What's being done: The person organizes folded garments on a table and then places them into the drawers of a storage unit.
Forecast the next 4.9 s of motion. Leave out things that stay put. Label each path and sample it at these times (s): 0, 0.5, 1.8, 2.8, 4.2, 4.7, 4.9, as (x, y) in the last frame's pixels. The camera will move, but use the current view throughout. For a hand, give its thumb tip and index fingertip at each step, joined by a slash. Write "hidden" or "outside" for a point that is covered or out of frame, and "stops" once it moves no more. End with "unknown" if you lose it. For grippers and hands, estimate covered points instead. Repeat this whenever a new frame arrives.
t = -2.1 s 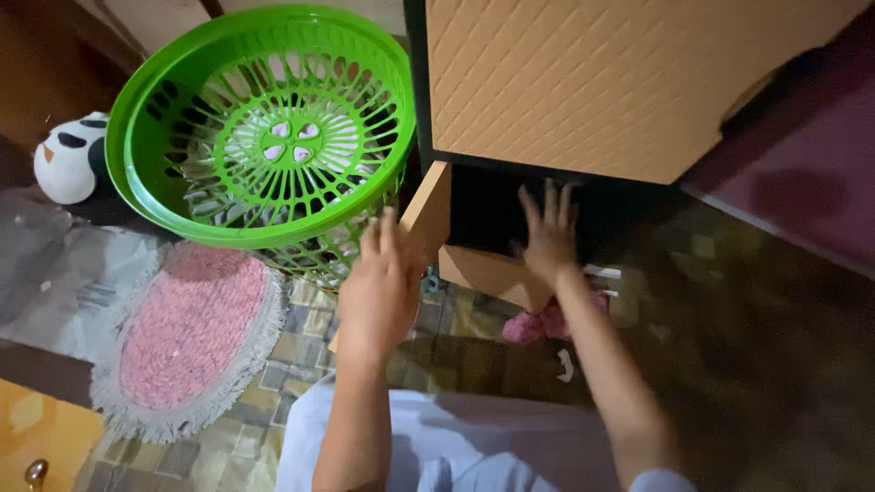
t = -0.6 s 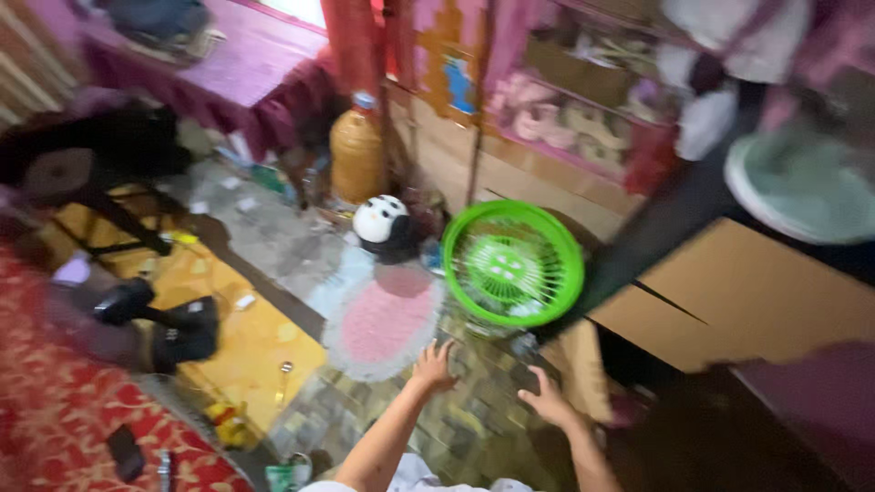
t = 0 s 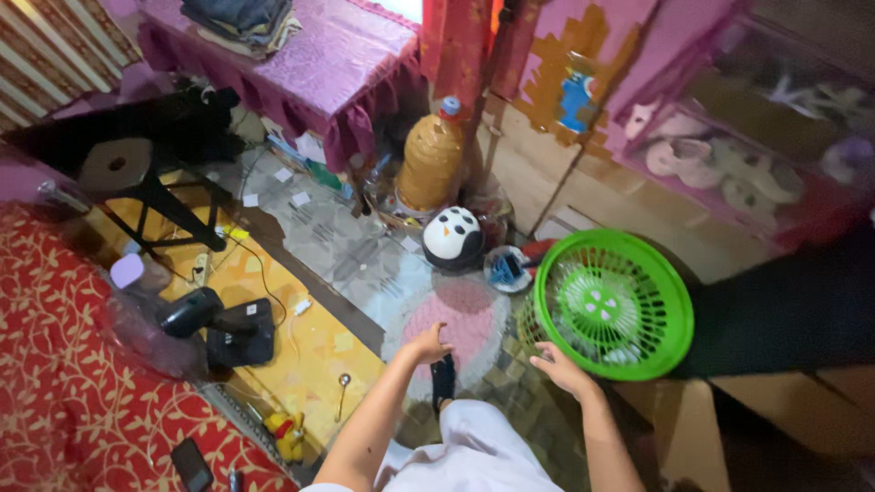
stack of folded garments: (239, 23) (239, 23) (239, 23) (259, 41) (453, 383) outside outside
left hand: (450, 348)/(442, 322) (386, 244)/(381, 229) outside (244, 11)/(263, 25) (489, 343)/(506, 360) (628, 484)/outside outside
right hand: (534, 359)/(538, 345) (461, 238)/(467, 229) (267, 22)/(288, 35) (262, 42)/(279, 55) (443, 415)/(448, 436) outside outside

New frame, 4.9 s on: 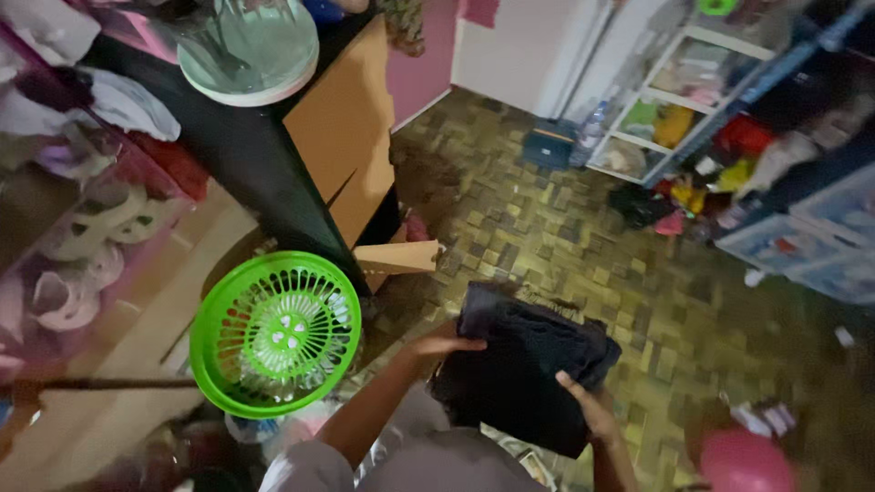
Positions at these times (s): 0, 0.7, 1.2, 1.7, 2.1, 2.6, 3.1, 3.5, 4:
stack of folded garments: (526, 369) (564, 200) (497, 194) (440, 239) (406, 225) (388, 244) (388, 226) (382, 227) (381, 210)
left hand: (483, 347)/(487, 324) (513, 207)/(496, 205) (481, 228)/(448, 217) (443, 267)/(414, 274) (389, 250)/(362, 265) (399, 262)/(380, 279) (355, 227)/(348, 235) (355, 229)/(338, 233) (422, 226)/(403, 214)
right hand: (563, 378)/(564, 362) (593, 195)/(603, 195) (517, 178)/(518, 173) (463, 212)/(459, 205) (423, 212)/(417, 205) (399, 208)/(399, 212) (366, 191)/(362, 185) (363, 190)/(360, 186) (373, 190)/(371, 183)

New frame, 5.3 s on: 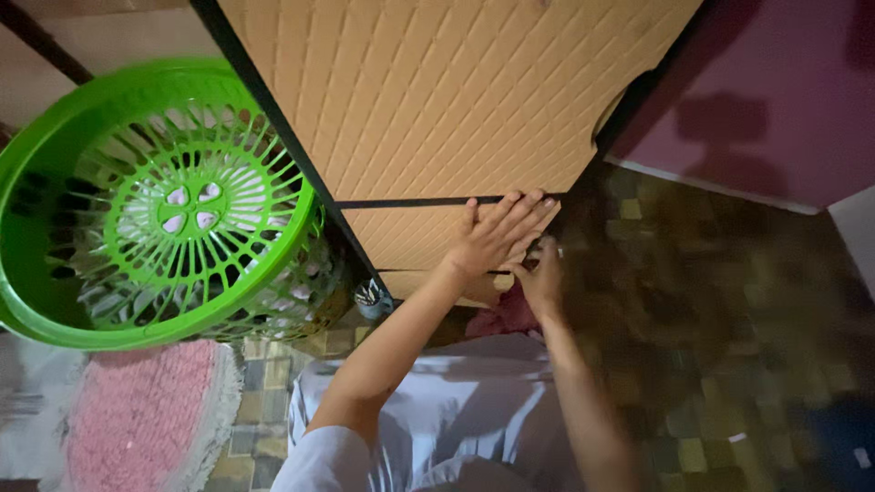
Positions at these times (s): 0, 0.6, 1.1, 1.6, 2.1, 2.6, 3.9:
left hand: (537, 230)/(554, 202) (535, 235)/(552, 207) (526, 229)/(519, 195) (520, 257)/(510, 214) (502, 275)/(517, 243) (412, 394)/(406, 360) unknown
right hand: (507, 261)/(531, 238) (507, 259)/(534, 236) (549, 202)/(582, 171) (540, 202)/(580, 172) (528, 203)/(571, 177) (547, 406)/(568, 377) unknown

